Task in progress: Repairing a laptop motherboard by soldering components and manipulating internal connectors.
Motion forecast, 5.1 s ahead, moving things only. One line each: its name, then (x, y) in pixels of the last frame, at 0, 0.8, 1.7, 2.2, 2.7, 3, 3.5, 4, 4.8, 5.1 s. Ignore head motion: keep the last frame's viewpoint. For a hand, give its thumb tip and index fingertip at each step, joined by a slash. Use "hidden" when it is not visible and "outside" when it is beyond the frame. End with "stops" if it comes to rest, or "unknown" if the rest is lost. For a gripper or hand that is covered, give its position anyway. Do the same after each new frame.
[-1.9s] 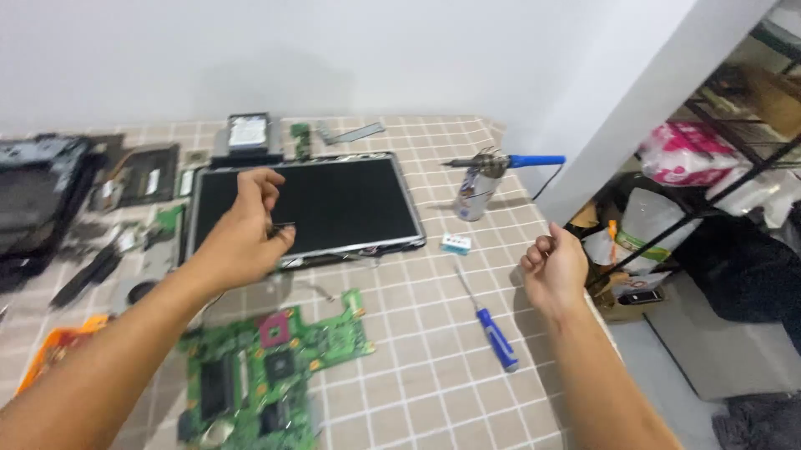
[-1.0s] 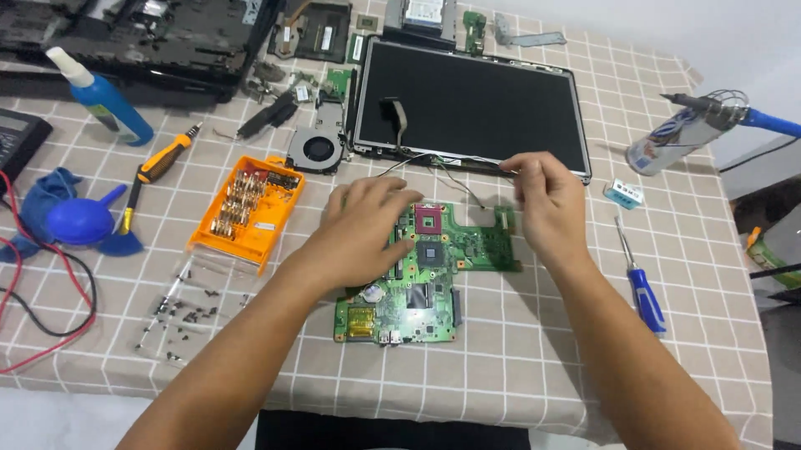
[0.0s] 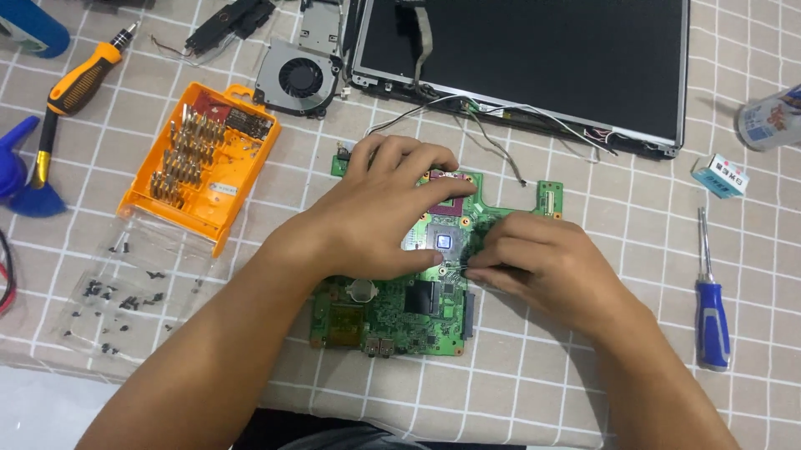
green laptop motherboard: (413, 275) (413, 272) (414, 268) (415, 267) (419, 272) (415, 278) (428, 277) (431, 272) stops
metal tweezers: (473, 265) (513, 218) (501, 227) (544, 192) (560, 192) (563, 201) (609, 190) (588, 211) (548, 213) (541, 213)
left hand: (438, 263)/(470, 191) (450, 269)/(473, 183) (436, 229)/(468, 189) (440, 210)/(470, 182) (442, 229)/(444, 167) (439, 232)/(438, 158) (437, 186)/(417, 160) (447, 181)/(400, 177) stops
right hand: (468, 272)/(476, 267) (516, 225)/(517, 212) (499, 234)/(497, 222) (534, 200)/(534, 186) (543, 194)/(555, 185) (546, 205)/(558, 162) (587, 193)/(597, 180) (588, 209)/(585, 199) (544, 216)/(557, 205) (535, 216)/(553, 212)

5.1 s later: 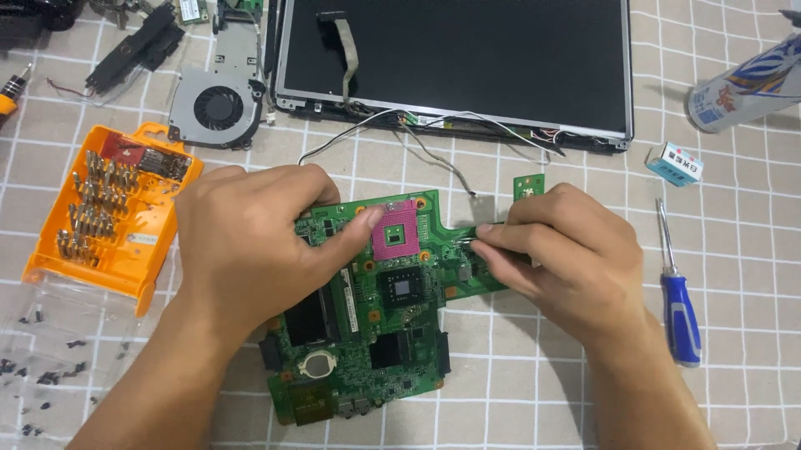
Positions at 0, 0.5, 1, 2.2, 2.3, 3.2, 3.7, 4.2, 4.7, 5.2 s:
green laptop motherboard: (378, 300) (376, 301) (376, 301) (373, 320) stops
metal tweezers: (478, 236) (473, 237) (464, 237) (460, 237) (458, 236) (462, 236) (458, 233) (458, 236) stops
left hand: (376, 210)/(323, 210) (376, 208)/(320, 211) (367, 217)/(330, 213) (419, 274)/(428, 237) stops
right hand: (473, 239)/(490, 234) (470, 241)/(485, 241) (458, 245)/(465, 239) (453, 241)/(466, 240) (455, 238)/(467, 238) (459, 238)/(470, 240) (457, 236)/(463, 234) (452, 241)/(463, 239) (455, 244)/(462, 245) (455, 248)/(460, 246)

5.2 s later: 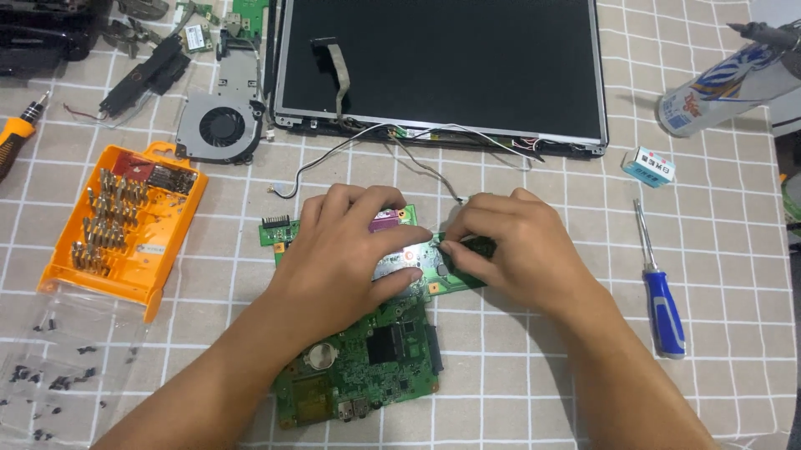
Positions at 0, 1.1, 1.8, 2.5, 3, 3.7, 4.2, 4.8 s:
metal tweezers: (448, 241) (448, 242) (451, 241) (453, 239) (487, 215) (485, 217) (469, 236) (473, 234)
right hand: (445, 247)/(450, 246) (445, 245)/(451, 243) (447, 245)/(453, 243) (447, 245)/(454, 242) (486, 219)/(480, 215) (484, 219)/(478, 217) (461, 245)/(463, 233) (463, 241)/(468, 238)

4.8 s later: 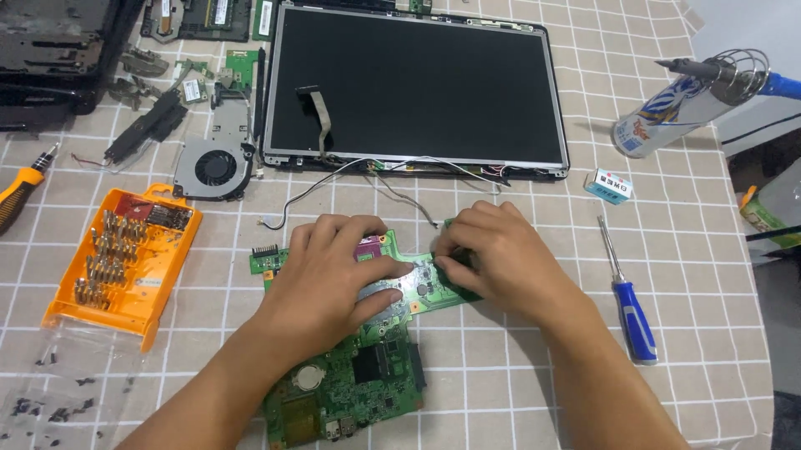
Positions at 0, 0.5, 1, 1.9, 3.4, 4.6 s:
green laptop motherboard: (360, 334) (359, 334) (358, 335) (356, 327) (367, 349) (369, 348)
metal tweezers: (446, 255) (451, 231) (432, 243) (513, 185) (549, 306) (561, 313)
left hand: (395, 297)/(405, 271) (395, 294)/(411, 265) (397, 270)/(381, 266) (359, 235)/(349, 251) (379, 299)/(385, 276) (395, 317)/(395, 294)
right hand: (437, 262)/(441, 258) (446, 236)/(445, 234) (436, 248)/(429, 242) (505, 191)/(504, 183) (563, 303)/(565, 270) (427, 373)/(449, 317)

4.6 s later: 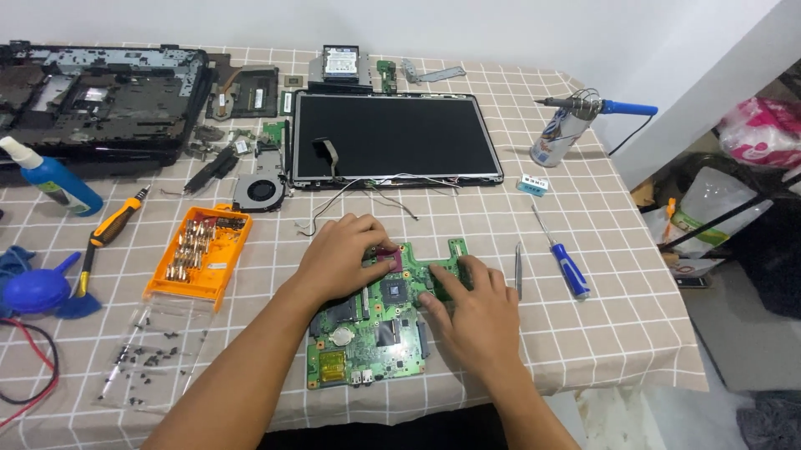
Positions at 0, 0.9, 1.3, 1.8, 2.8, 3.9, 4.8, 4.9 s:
green laptop motherboard: (379, 312) (387, 303) (408, 287) (428, 270) stops
blue-handled soldering iron: (599, 106) (599, 106) (603, 105) (596, 109) (617, 110) (637, 107) (635, 110) (650, 112)
left hand: (397, 265)/(395, 253) (405, 260)/(400, 255) (401, 261)/(401, 251) (423, 215)/(421, 213) (606, 119)/(623, 73) (595, 113)/(619, 63) (595, 106)/(607, 75) (595, 107)/(605, 76)
right hand: (423, 295)/(434, 265) (686, 149)/(663, 156) (662, 95)/(636, 107) (645, 100)/(636, 97) (672, 101)/(663, 106) (690, 111)/(689, 108) (692, 106)/(689, 107) (707, 109)/(700, 113)

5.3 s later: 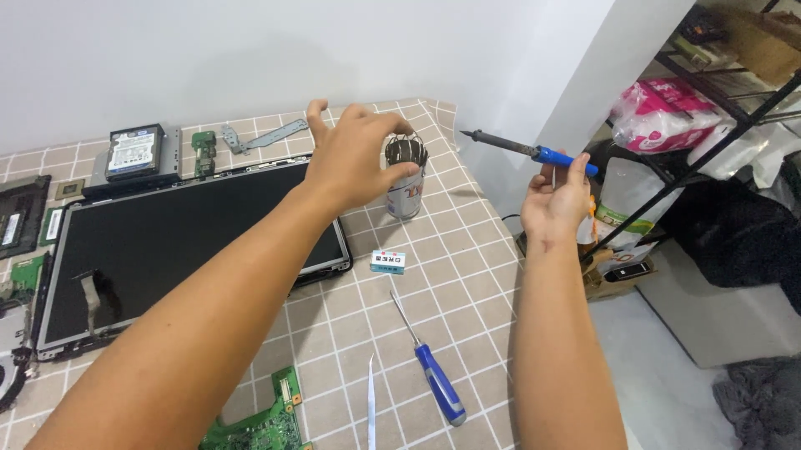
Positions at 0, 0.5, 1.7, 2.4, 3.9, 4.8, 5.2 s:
green laptop motherboard: (265, 423) (265, 423) (265, 423) outside outside outside outside
blue-handled soldering iron: (531, 151) (530, 150) (535, 150) (435, 227) (272, 365) stops
left hand: (411, 170)/(408, 135) (411, 164)/(398, 128) (322, 252)/(329, 205) outside/(192, 441) outside/(183, 431) outside outside
right hand: (588, 152)/(578, 166) (586, 152)/(576, 166) (603, 119)/(585, 131) (466, 171)/(466, 191) (277, 298)/(283, 309) (266, 301)/(274, 313) (274, 299)/(276, 311)

